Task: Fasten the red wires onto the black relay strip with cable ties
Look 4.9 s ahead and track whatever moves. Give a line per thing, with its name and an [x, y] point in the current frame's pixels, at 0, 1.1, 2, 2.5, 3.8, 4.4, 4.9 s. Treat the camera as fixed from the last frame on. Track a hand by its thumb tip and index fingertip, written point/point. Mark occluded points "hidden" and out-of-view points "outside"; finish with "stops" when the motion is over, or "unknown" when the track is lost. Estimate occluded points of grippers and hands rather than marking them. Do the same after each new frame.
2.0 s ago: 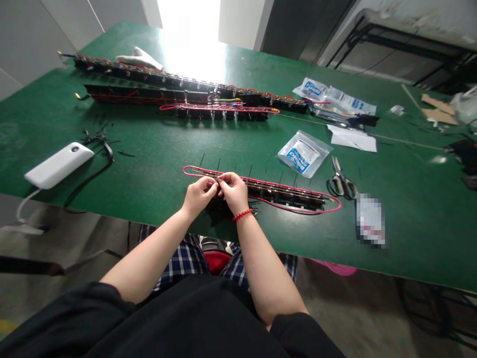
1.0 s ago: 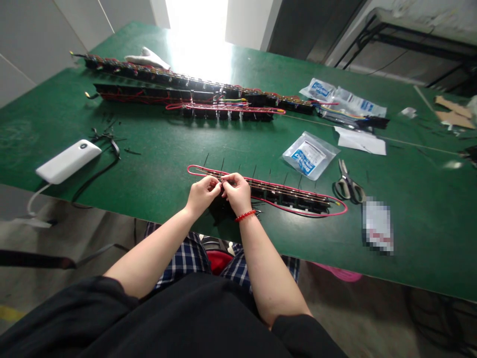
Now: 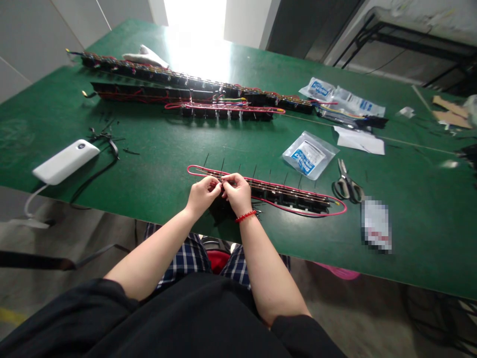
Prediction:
right hand: [223, 180]/[223, 180] [222, 182]/[222, 181] [222, 180]/[222, 179] [221, 180]/[221, 181] [256, 197]/[254, 195] [243, 189]/[251, 176] [243, 189]/[250, 178]

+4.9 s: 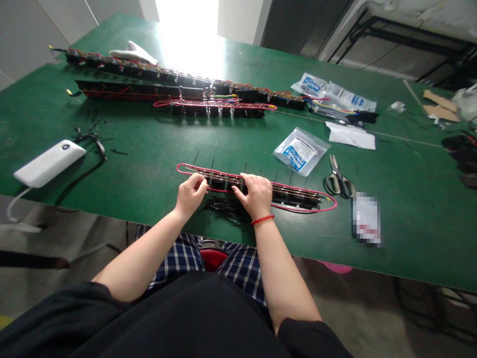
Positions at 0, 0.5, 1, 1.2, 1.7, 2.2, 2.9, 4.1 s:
long red wire: [270, 204] [270, 204] [267, 203] [267, 203] [268, 203] [268, 204] [261, 201] [260, 201]
left hand: [205, 181]/[206, 184] [205, 181]/[205, 179] [207, 181]/[206, 180] [206, 181]/[206, 181] [205, 183]/[204, 184] [204, 181]/[202, 183] [192, 190]/[189, 191] [161, 184]/[158, 186]
right hand: [234, 186]/[241, 175] [234, 183]/[237, 172] [209, 175]/[206, 180] [210, 176]/[208, 181] [211, 174]/[209, 181] [210, 172]/[208, 171] [281, 212]/[278, 208] [275, 208]/[272, 208]

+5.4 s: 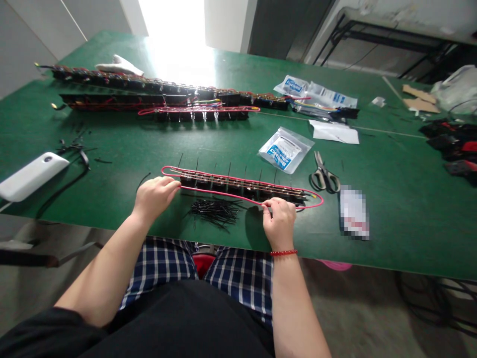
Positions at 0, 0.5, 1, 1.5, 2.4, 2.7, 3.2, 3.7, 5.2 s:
black relay strip with red wires: [241, 188] [237, 186] [234, 185] [222, 180] [183, 171] [181, 173] [184, 175] [182, 175] [179, 177]
long red wire: [246, 199] [240, 188] [236, 186] [220, 178] [182, 172] [182, 178] [185, 183] [184, 185] [178, 180]
left hand: [178, 187]/[179, 186] [180, 178]/[184, 172] [170, 181]/[181, 166] [141, 181]/[145, 180] [179, 196]/[184, 199] [192, 188]/[195, 187] [204, 188]/[203, 174] [204, 187]/[204, 174] [200, 183]/[202, 173]
right hand: [265, 205]/[263, 205] [263, 195]/[262, 196] [258, 191]/[257, 180] [240, 184]/[242, 175] [200, 174]/[201, 166] [202, 177]/[199, 168] [245, 185]/[250, 172] [238, 189]/[249, 174] [240, 187]/[246, 184]

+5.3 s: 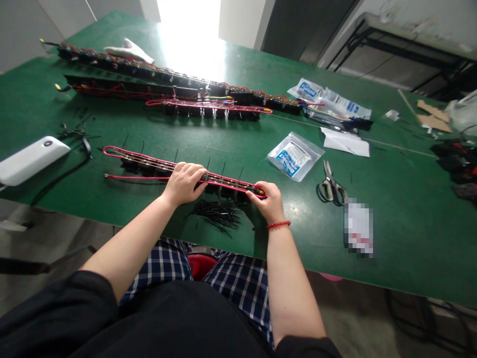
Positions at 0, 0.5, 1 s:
left hand: [206, 184]/[208, 174] [206, 184]/[208, 174] [226, 188]/[228, 178]

